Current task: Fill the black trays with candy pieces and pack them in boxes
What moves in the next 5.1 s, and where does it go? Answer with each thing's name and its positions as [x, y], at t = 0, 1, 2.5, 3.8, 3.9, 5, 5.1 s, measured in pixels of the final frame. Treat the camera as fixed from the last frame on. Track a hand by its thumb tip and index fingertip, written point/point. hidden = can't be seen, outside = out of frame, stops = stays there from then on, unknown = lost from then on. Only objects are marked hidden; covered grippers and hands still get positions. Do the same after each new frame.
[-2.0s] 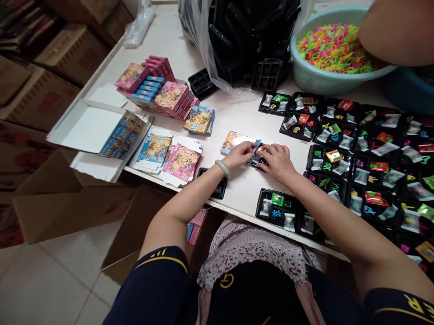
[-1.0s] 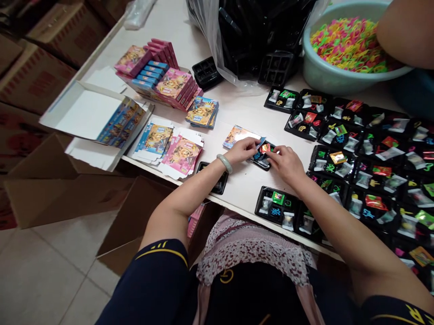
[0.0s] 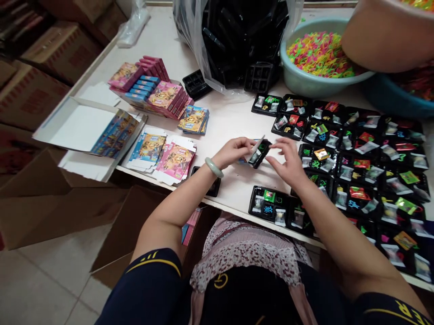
blue cartoon candy box: [248, 153] [274, 233] [291, 205] [290, 187] [270, 190] [188, 118] [188, 118]
left hand: [254, 152]/[251, 154] [263, 223]/[265, 220] [284, 197]/[287, 187] [288, 198]/[303, 192] [262, 171]/[264, 166] [145, 158]/[137, 158] [141, 157]/[135, 157]
right hand: [265, 157]/[265, 150] [297, 231]/[291, 228] outside [292, 187]/[293, 167] [279, 186]/[285, 164] [258, 208]/[257, 201] [257, 210]/[256, 203]

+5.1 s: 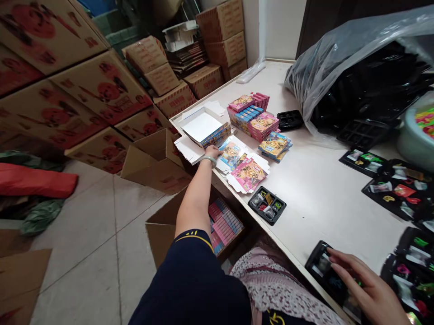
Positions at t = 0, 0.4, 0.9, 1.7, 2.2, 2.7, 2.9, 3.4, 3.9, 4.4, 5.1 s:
blue cartoon candy box: [231, 153] [224, 147] [333, 215] [371, 238] [384, 238] [375, 303] [369, 318] outside outside [422, 283] outside
left hand: [225, 154]/[221, 152] [220, 146]/[217, 147] [318, 210]/[335, 205] [358, 232]/[379, 220] [360, 227]/[362, 208] [358, 295]/[368, 257] [353, 305]/[359, 278] [384, 316]/[377, 307] outside/[372, 317] [386, 253]/[386, 237] outside
right hand: [334, 266]/[327, 254] [331, 271]/[322, 258] [352, 217]/[354, 206] [379, 243]/[360, 228] [429, 277]/outside outside/[416, 301] outside/[399, 324] outside outside unknown

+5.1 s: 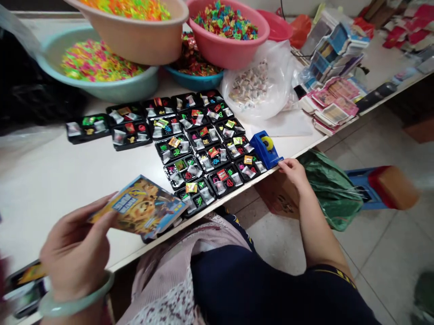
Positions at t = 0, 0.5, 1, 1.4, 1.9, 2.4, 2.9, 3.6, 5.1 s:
blue cartoon candy box: [141, 209] [156, 200] [130, 213] [74, 217] [83, 213] [79, 230] [82, 231] [89, 225] [139, 241]
black tray filled with candy: [165, 221] [165, 221] [165, 221] [165, 221] [160, 222] [140, 227] [133, 221] [138, 213] hidden
left hand: [121, 211]/[103, 203] [147, 213]/[141, 201] [115, 217]/[120, 206] [28, 243]/[31, 235] [125, 207]/[107, 201] [91, 233]/[88, 240] [103, 234]/[99, 239] [118, 222]/[114, 227] [128, 244]/[106, 229]
right hand: [280, 161]/[281, 165] [197, 205]/[193, 198] [136, 203]/[134, 182] [150, 232]/[134, 229] [164, 238]/[148, 233] [144, 241]/[127, 235] [138, 231]/[123, 222] [144, 228]/[133, 219] [154, 225]/[142, 217]

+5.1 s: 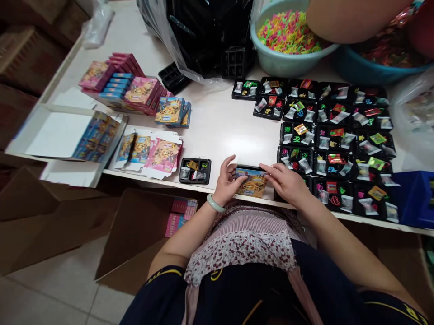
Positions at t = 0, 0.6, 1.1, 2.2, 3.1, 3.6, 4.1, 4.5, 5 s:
blue cartoon candy box: [250, 181] [252, 183] [250, 187] [256, 167] [261, 172] [257, 174] [173, 113] [169, 110] [169, 110]
blue cartoon candy box: [125, 148] [125, 148] [125, 148] [125, 148] [125, 148] [125, 148] [125, 148] [125, 148] [108, 148]
left hand: [245, 178]/[237, 159] [244, 173]/[245, 168] [242, 186]/[244, 179] [248, 163]/[248, 157] [254, 172]/[252, 167] [253, 176]/[263, 167] [162, 97]/[169, 94] [146, 123]/[142, 118] [122, 162]/[129, 157]
right hand: [265, 178]/[259, 166] [262, 176]/[263, 170] [257, 187]/[259, 181] [428, 203]/[427, 197] [366, 200]/[355, 196] [261, 167]/[264, 153] [246, 180]/[245, 175] [244, 182]/[244, 177] [195, 186]/[193, 177]

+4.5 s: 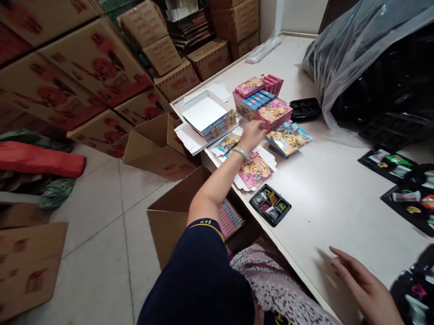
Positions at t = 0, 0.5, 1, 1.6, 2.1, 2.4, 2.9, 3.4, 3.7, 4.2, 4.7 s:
blue cartoon candy box: [227, 144] [246, 144] [348, 257] [390, 273] [380, 276] [366, 279] [368, 289] [368, 289] [365, 288] [365, 286] [387, 267]
left hand: [267, 131]/[267, 125] [243, 159]/[247, 156] [340, 231]/[338, 227] [374, 273]/[398, 258] [376, 270]/[371, 248] [361, 279]/[372, 242] [383, 280]/[388, 274] [371, 282]/[383, 281] [373, 282]/[387, 287] [368, 275]/[375, 265] [383, 255]/[393, 245]
right hand: [333, 263]/[329, 251] [290, 230]/[285, 214] [387, 283]/[397, 268] [410, 285]/[389, 274] [393, 296]/[387, 275] [383, 303]/[412, 285] [417, 313]/[418, 303] [410, 315]/[412, 309] [409, 306]/[408, 307] outside/[410, 308] unknown

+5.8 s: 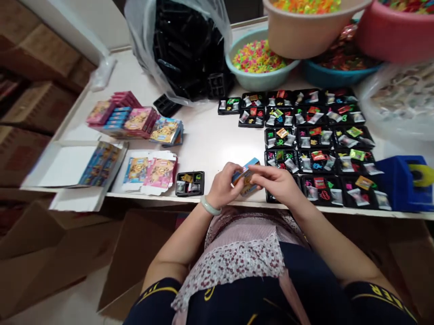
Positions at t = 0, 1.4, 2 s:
blue cartoon candy box: [247, 179] [162, 161] [210, 156]
black tray filled with candy: [190, 183] [187, 188] [238, 182]
left hand: [243, 179]/[246, 169] [145, 171]/[138, 167] [188, 157]/[195, 153]
right hand: [254, 178]/[249, 170] [197, 198]/[184, 188] [243, 194]/[234, 179]

